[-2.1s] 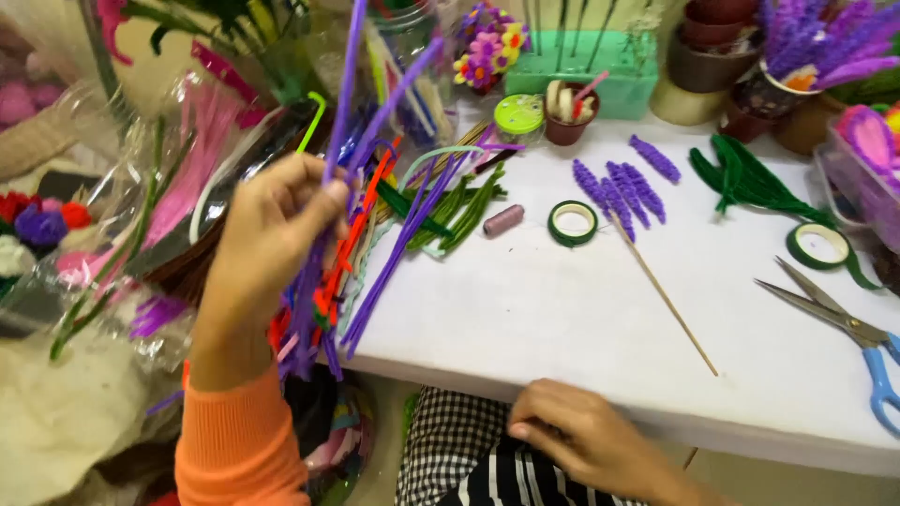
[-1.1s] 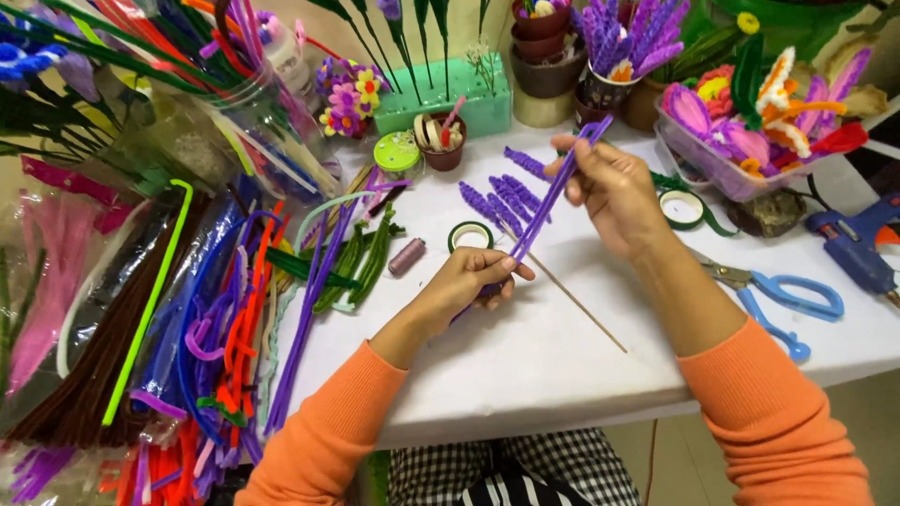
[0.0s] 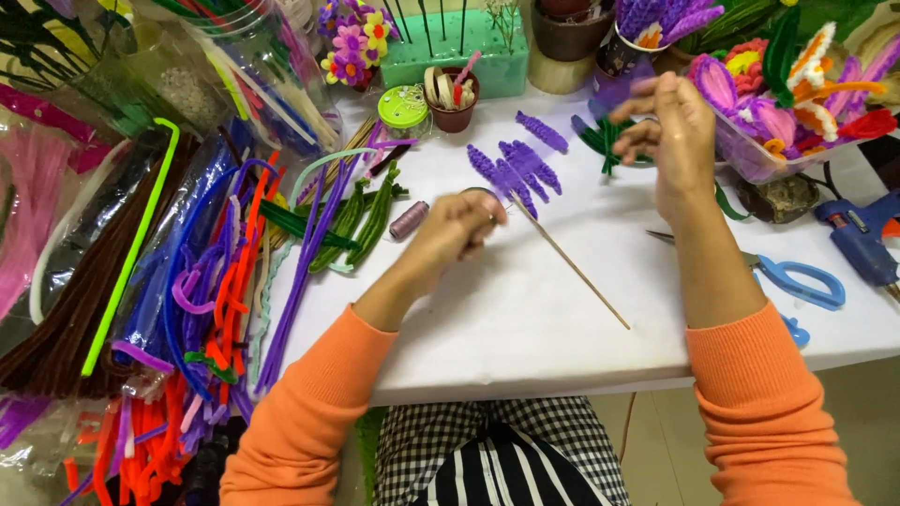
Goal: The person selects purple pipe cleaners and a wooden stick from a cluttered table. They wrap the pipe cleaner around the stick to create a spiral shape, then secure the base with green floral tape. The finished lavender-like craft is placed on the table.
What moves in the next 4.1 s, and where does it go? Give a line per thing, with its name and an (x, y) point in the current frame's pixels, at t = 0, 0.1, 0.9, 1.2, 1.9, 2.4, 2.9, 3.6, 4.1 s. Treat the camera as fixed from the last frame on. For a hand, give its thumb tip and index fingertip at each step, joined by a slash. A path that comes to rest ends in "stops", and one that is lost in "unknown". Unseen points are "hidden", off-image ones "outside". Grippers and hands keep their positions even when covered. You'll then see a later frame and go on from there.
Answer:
purple pipe cleaner: (471, 170) (457, 163) (460, 161) (477, 169) (551, 199) (726, 185) (514, 278) (505, 243) (491, 245)
purple pipe cleaner: (477, 166) (464, 159) (476, 143) (499, 149) (541, 219) (531, 237) stops
wooden stick with purple spiral tip: (557, 250) (557, 250) (592, 156) (585, 195) stops
left hand: (497, 201)/(502, 223) (456, 174)/(473, 193) (457, 174)/(470, 190) (470, 184)/(484, 196) (514, 247)/(522, 264) (449, 164)/(453, 181) (506, 204)/(523, 197) (507, 199)/(520, 202) (494, 190)/(510, 197)
right hand: (667, 75)/(637, 92) (595, 130)/(600, 144) (599, 167)/(596, 171) (585, 164)/(587, 158) (626, 100)/(607, 124) (795, 61)/(768, 77) (491, 161)/(488, 178) (269, 229)/(274, 242) (260, 233)/(269, 244)

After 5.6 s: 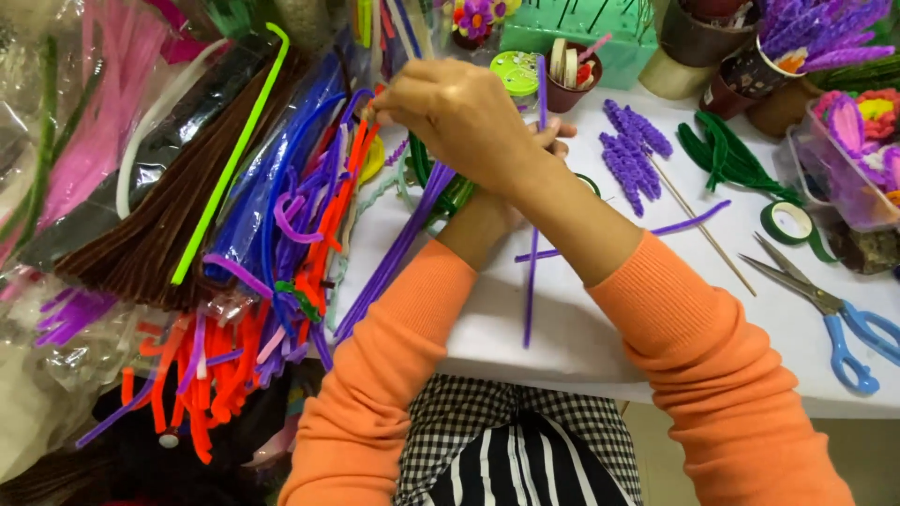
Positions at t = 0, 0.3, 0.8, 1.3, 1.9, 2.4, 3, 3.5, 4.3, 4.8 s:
purple pipe cleaner: (537, 211) (499, 170) (462, 163) (458, 155) (465, 178) (469, 182) (497, 188) (508, 190) (502, 157) (480, 207)
bundle of thin wooden sticks: (433, 122) (433, 122) hidden hidden (397, 85) (426, 127) (450, 53) (385, 183) (380, 218) (390, 161)
left hand: (557, 121)/(574, 132) (497, 92)/(523, 108) (440, 101)/(474, 100) (438, 100)/(472, 102) (446, 92)/(470, 98) (452, 100)/(475, 101) (482, 93)/(508, 102) (483, 100)/(521, 115) (486, 101)/(521, 113) (458, 108)/(437, 97)
right hand: (376, 108)/(382, 109) (364, 191)/(375, 193) (341, 222)/(343, 220) (260, 221)/(238, 250) outside (534, 7)/(522, 16) outside (367, 262)/(329, 227) (402, 180)/(398, 191) (416, 123)/(400, 130)

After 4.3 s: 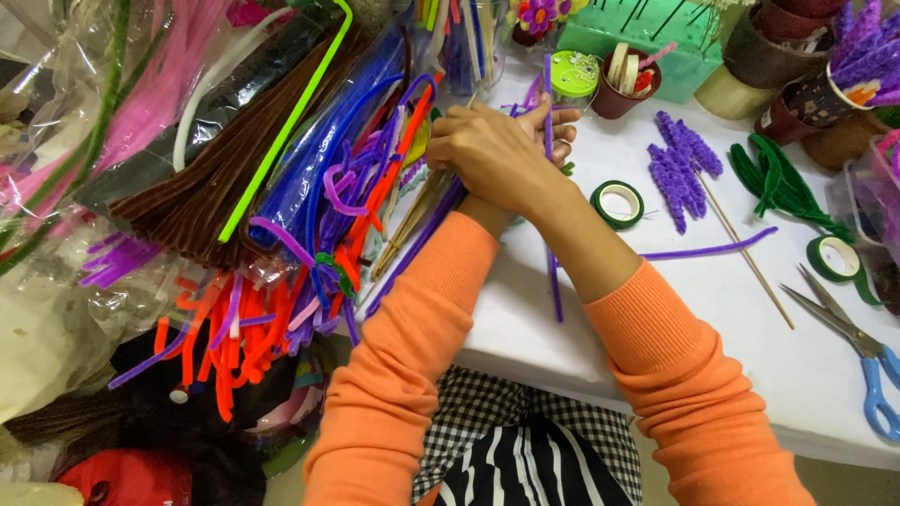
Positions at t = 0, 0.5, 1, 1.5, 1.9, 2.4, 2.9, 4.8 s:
purple pipe cleaner: (548, 157) (523, 204) (507, 177) (506, 169) (539, 168) (571, 181) (559, 166) (555, 151)
bundle of thin wooden sticks: (422, 204) (443, 147) (449, 124) (456, 123) (464, 137) stops
thin wooden stick: hidden hidden hidden hidden (671, 154) (629, 196) (635, 164) hidden
left hand: (541, 99)/(575, 114) (517, 101)/(497, 88) (493, 93)/(495, 99) (502, 94)/(519, 94) (526, 62)/(570, 95) (625, 122)/(626, 118) (606, 102)/(605, 108) (586, 86)/(589, 98)
right hand: (450, 168)/(446, 178) (476, 111)/(460, 116) (506, 101)/(492, 91) (561, 53)/(539, 62) (633, 29)/outside (609, 148)/(679, 46) (617, 152)/(599, 149) (828, 438)/(836, 450)

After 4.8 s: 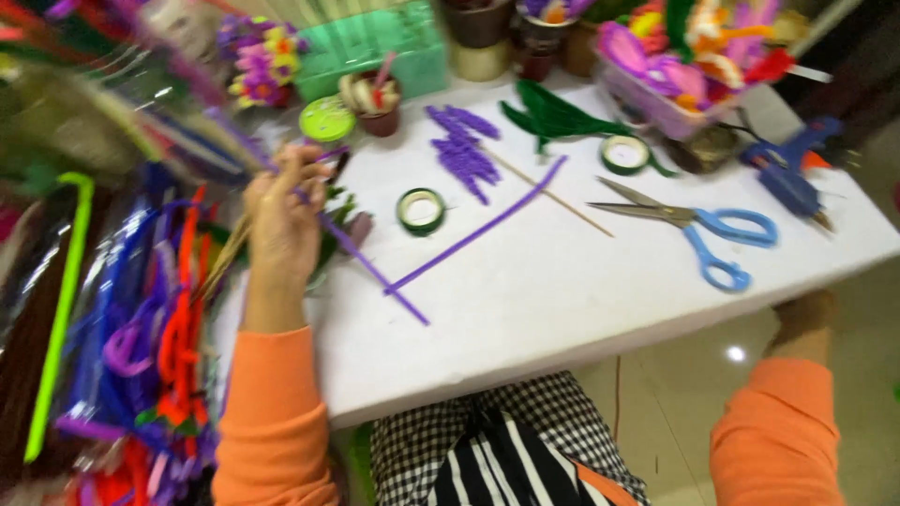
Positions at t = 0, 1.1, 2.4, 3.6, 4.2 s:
purple pipe cleaner: (312, 208) (416, 244) (343, 219) (396, 220) (427, 240)
bundle of thin wooden sticks: (232, 246) (245, 245) (234, 232) (260, 209) (260, 209)
thin wooden stick: hidden hidden (204, 176) (482, 120) (569, 175)
left hand: (296, 147)/(316, 149) (357, 178)/(350, 162) (257, 209)/(297, 188) (361, 149)/(382, 142) (381, 148)/(434, 158)
right hand: (766, 287)/(779, 293) (270, 196)/(275, 200) (202, 146)/(215, 155) (522, 116)/(520, 88) (548, 40)/(531, 54)

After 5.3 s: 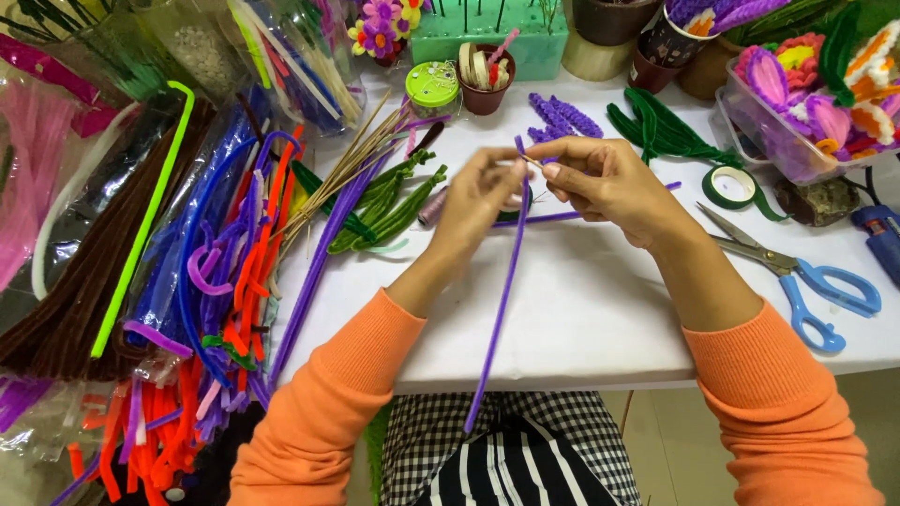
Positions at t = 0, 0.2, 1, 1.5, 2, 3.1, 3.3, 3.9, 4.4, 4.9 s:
purple pipe cleaner: (508, 281) (502, 289) (505, 297) (555, 308) (585, 193) (555, 261) (611, 187) (552, 77) (553, 117) (566, 103)
thin wooden stick: (537, 164) (534, 174) (524, 180) (641, 206) (650, 191) (639, 189) (642, 205) (648, 198) (655, 157) (693, 71)
left hand: (523, 166)/(524, 156) (514, 164)/(512, 155) (509, 166)/(502, 161) (503, 164)/(497, 161) (512, 174)/(507, 164) (514, 185)/(517, 185) (515, 183)/(520, 182) (515, 171)/(519, 184) (512, 179)/(519, 178) (519, 164)/(520, 163)
right hand: (546, 173)/(527, 157) (538, 181)/(520, 165) (528, 185)/(512, 168) (520, 181)/(506, 162) (524, 173)/(520, 173) (523, 178)/(525, 182) (526, 171)/(529, 177) (528, 166)/(527, 167) (544, 164)/(527, 166) (540, 154)/(537, 130)

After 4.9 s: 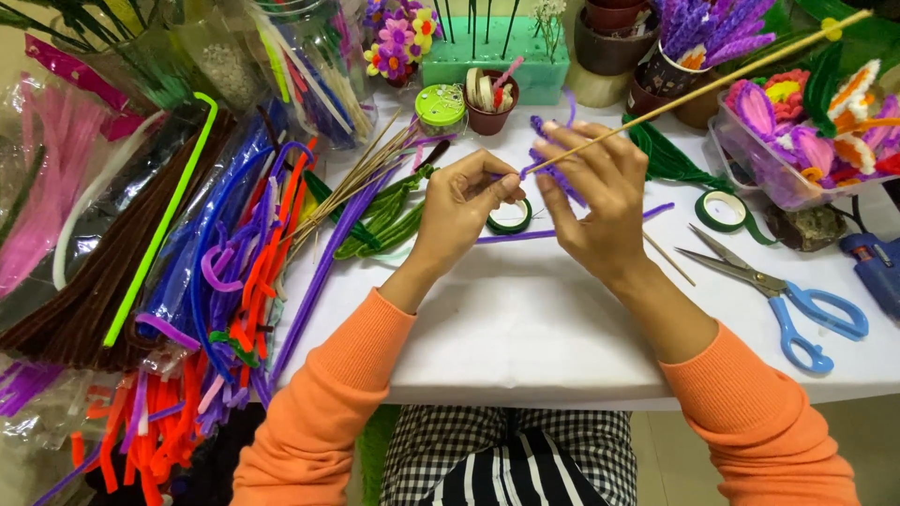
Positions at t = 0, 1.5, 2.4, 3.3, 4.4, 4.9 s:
purple pipe cleaner: (565, 124) (615, 196) (643, 192) (633, 223) (658, 226) (556, 89)
thin wooden stick: (682, 98) (669, 115) (643, 188) (633, 213) (652, 206) (637, 126)
left hand: (520, 178)/(521, 178) (504, 178)/(517, 201) (507, 192)/(513, 205) (508, 207)/(517, 209) (526, 220)/(531, 218) (520, 194)/(527, 207)
right hand: (540, 169)/(538, 147) (550, 175)/(526, 175) (535, 185)/(535, 197) (530, 202)/(532, 213) (543, 206)/(543, 210) (562, 168)/(571, 172)

